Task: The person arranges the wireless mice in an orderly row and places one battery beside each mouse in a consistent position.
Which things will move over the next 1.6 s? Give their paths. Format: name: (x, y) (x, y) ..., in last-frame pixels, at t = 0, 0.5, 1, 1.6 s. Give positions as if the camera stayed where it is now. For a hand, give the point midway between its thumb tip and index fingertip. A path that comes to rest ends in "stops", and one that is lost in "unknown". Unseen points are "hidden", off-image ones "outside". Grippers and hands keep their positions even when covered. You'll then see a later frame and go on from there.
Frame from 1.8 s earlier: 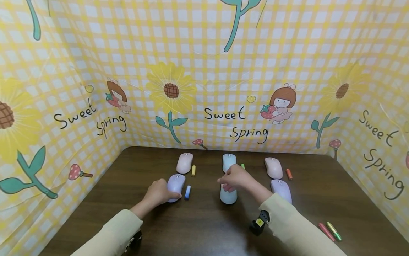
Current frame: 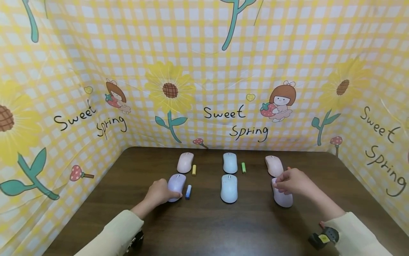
right hand: (267, 185) (285, 186) (298, 188) (309, 194)

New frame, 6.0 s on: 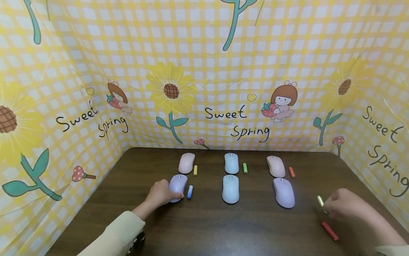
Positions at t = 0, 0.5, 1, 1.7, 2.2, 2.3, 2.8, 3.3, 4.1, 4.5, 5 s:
green and gold battery: (322, 204) (309, 196) (297, 190) (283, 186) (270, 184) (267, 185) (257, 187) (249, 189) (245, 191) stops
right hand: (321, 209) (308, 201) (292, 195) (280, 191) (265, 188) (261, 188) (251, 190) (244, 191) (239, 192) stops

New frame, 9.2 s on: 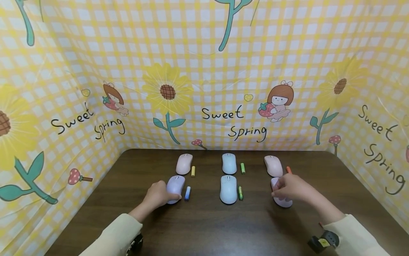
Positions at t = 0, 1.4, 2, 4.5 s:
right hand: (266, 193) (295, 200) (306, 205) (321, 231)

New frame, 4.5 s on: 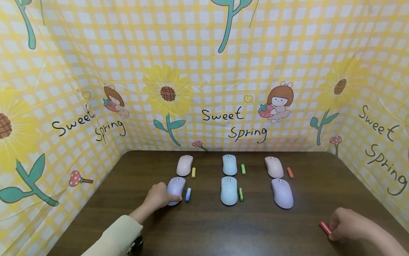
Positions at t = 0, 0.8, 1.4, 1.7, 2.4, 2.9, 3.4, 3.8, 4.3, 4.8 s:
red battery: (327, 230) (323, 223) (317, 211) (314, 207) (305, 198) (299, 197) (296, 196) stops
right hand: (322, 232) (320, 226) (311, 214) (308, 210) (298, 202) (294, 201) (292, 199) stops

